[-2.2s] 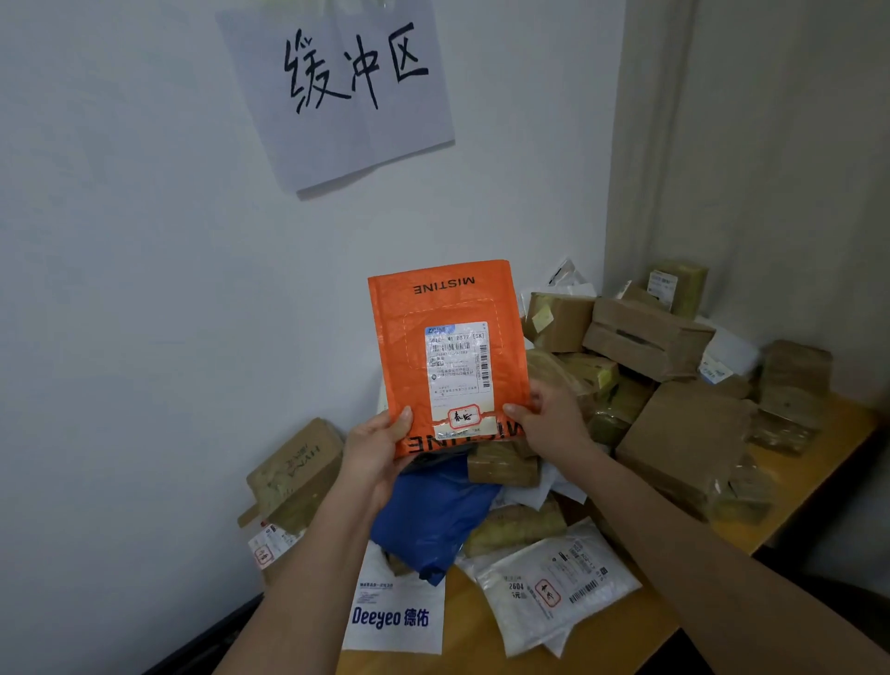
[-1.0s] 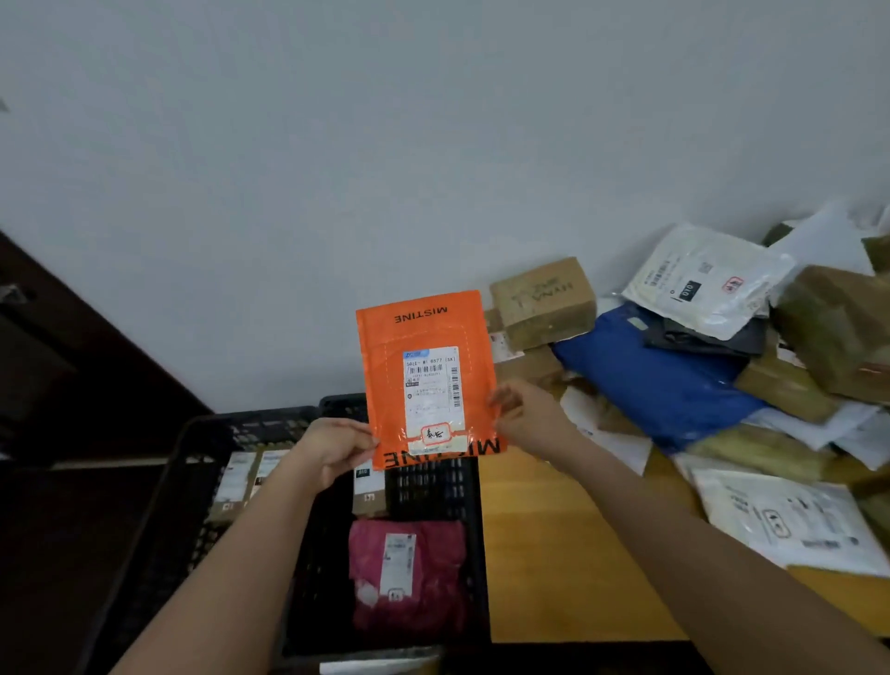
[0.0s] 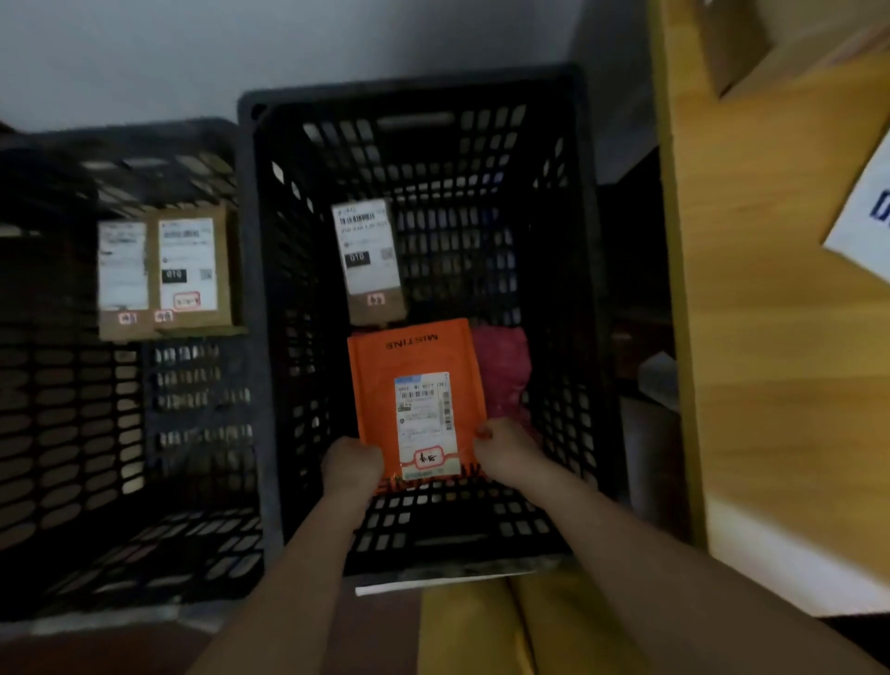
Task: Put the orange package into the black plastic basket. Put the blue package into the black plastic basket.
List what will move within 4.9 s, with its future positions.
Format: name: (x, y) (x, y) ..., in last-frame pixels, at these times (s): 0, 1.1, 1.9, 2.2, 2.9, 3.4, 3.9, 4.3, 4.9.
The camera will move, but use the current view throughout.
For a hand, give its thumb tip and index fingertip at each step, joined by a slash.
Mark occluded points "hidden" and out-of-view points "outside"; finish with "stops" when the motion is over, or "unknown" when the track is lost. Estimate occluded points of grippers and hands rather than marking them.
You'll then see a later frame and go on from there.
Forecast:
left hand: (359, 453)/(380, 462) (480, 300)/(462, 155) outside outside outside unknown
right hand: (474, 437)/(470, 439) (571, 380)/(585, 199) outside outside unknown

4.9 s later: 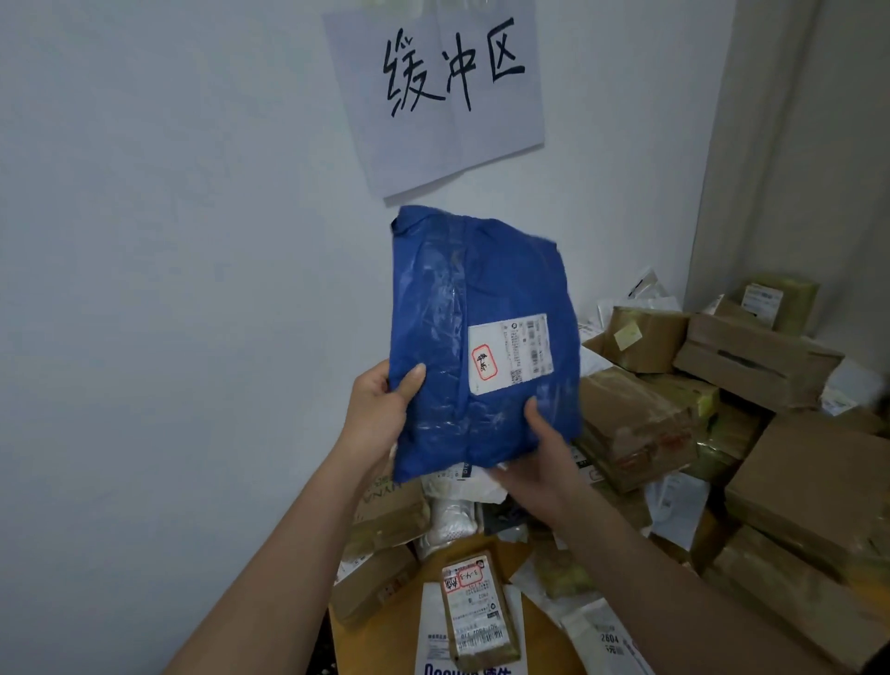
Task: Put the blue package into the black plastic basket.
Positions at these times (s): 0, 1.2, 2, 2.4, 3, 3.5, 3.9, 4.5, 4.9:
blue plastic package: (481, 341) (509, 433) (341, 618) outside outside outside outside outside outside
left hand: (421, 365)/(429, 362) (412, 423)/(414, 418) (236, 653)/(240, 650) outside outside outside outside outside outside
right hand: (523, 400)/(495, 404) (583, 402)/(608, 378) (413, 552)/(416, 527) outside outside outside outside outside outside

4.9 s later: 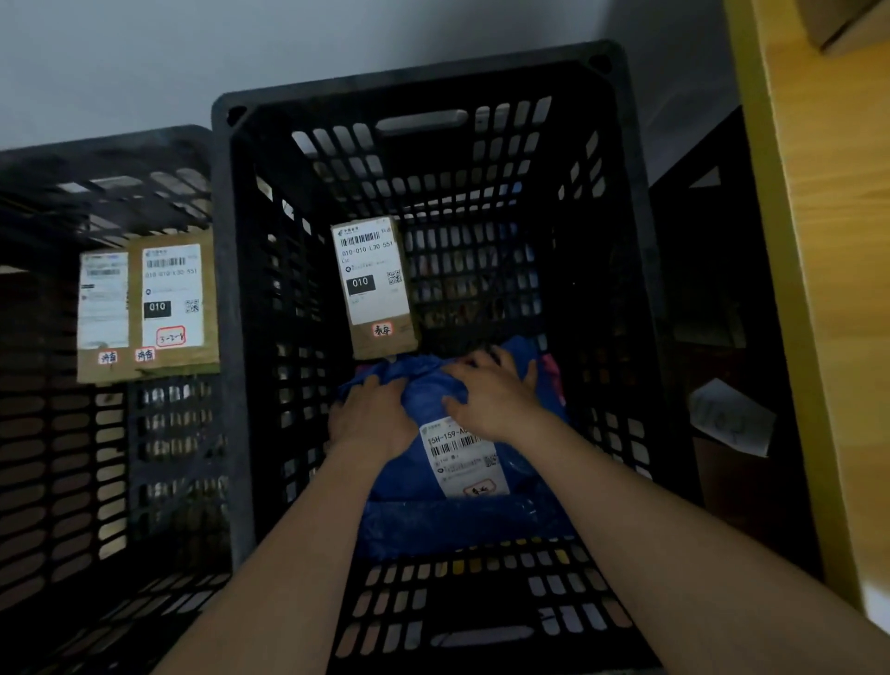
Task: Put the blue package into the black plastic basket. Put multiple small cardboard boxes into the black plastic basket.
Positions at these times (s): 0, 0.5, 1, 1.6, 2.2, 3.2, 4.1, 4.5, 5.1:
blue plastic package: (452, 448) (451, 434) (450, 439) (471, 437) stops
left hand: (407, 409)/(409, 383) (442, 472)/(422, 393) (429, 459)/(418, 383) (515, 426)/(467, 265) outside unknown
right hand: (444, 392)/(441, 360) (470, 470)/(485, 399) (476, 466)/(486, 388) (670, 430)/(804, 237) outside unknown

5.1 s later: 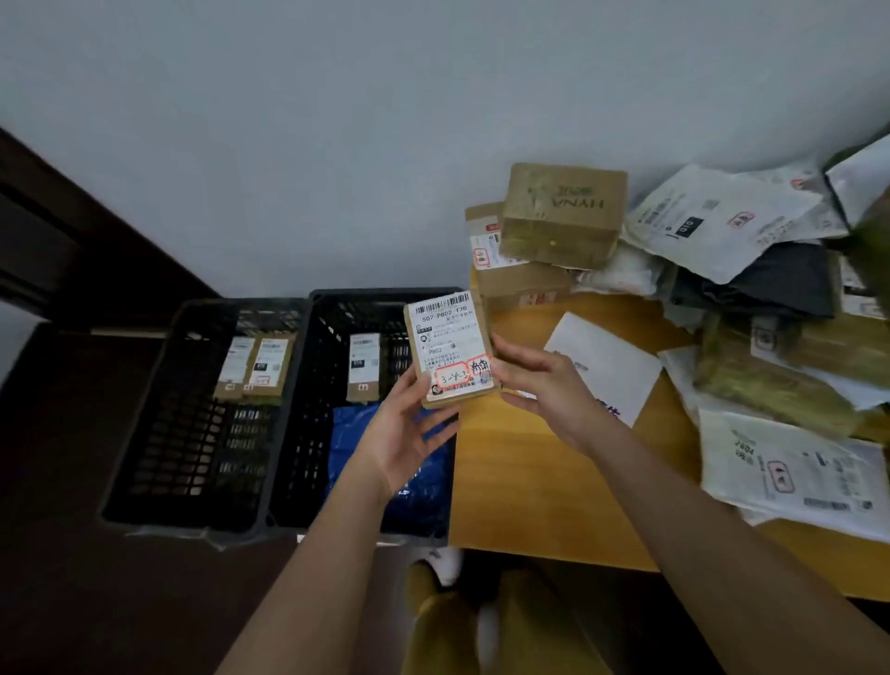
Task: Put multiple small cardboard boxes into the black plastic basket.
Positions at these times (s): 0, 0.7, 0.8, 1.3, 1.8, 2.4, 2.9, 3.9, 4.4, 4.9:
small cardboard box with white and red label: (452, 348) (103, 477) (73, 482) (50, 464) (128, 384) (238, 389) (277, 380) (282, 371) (296, 367) (294, 370)
left hand: (435, 379)/(438, 365) (86, 498)/(121, 478) (53, 502)/(89, 481) (52, 478)/(74, 467) (132, 416)/(143, 400) (216, 411)/(226, 394) (249, 411)/(267, 376) (250, 403)/(267, 376) (248, 409)/(270, 380) (239, 413)/(257, 377)
right hand: (488, 365)/(488, 335) (142, 475)/(160, 455) (113, 479)/(138, 457) (79, 451)/(115, 434) (147, 403)/(204, 383) (247, 408)/(259, 413) (288, 400)/(300, 403) (294, 386)/(303, 386) (310, 377)/(317, 391) (276, 423)/(296, 428)

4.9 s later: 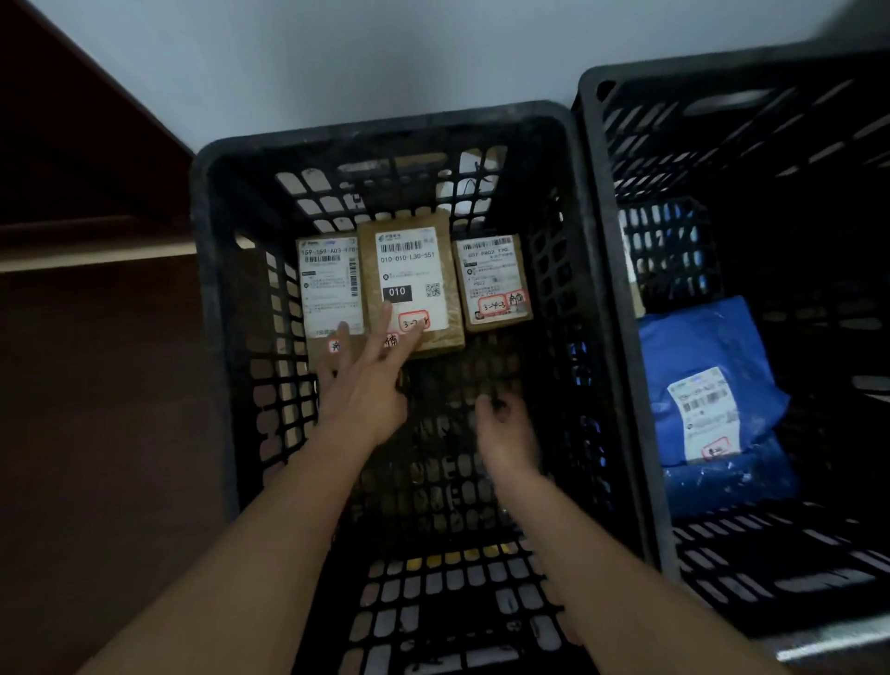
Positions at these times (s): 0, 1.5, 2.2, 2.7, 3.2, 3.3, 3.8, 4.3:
left hand: (394, 390)/(415, 314) outside unknown

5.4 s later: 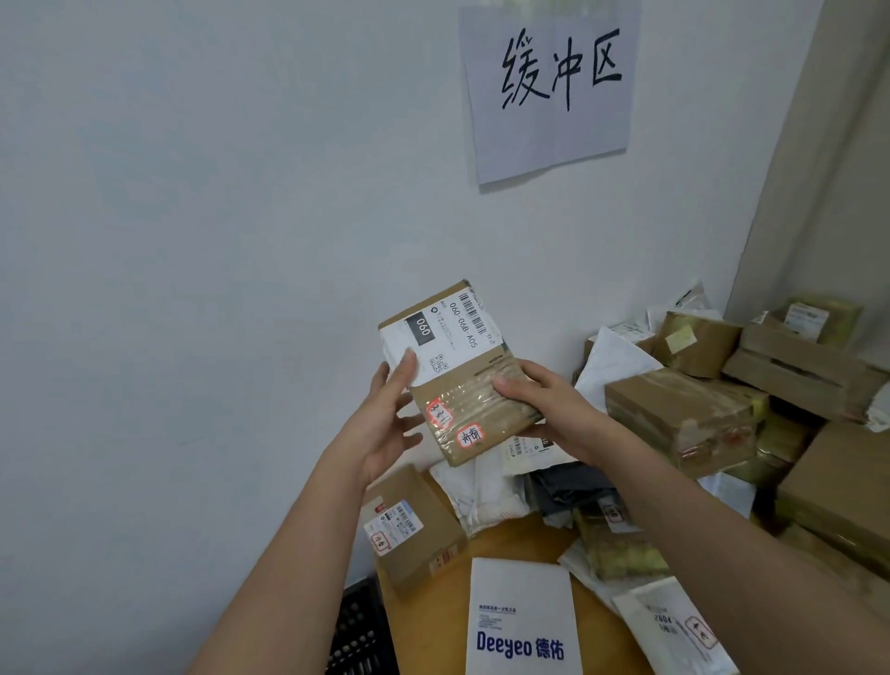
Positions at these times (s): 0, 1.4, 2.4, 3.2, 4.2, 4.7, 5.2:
taped HYNA cardboard box: (459, 372) (461, 556) outside outside outside outside outside
left hand: (421, 352)/(412, 359) (437, 633)/(435, 586) outside outside outside outside outside
right hand: (494, 381)/(488, 365) (506, 588)/(511, 541) outside outside outside outside outside

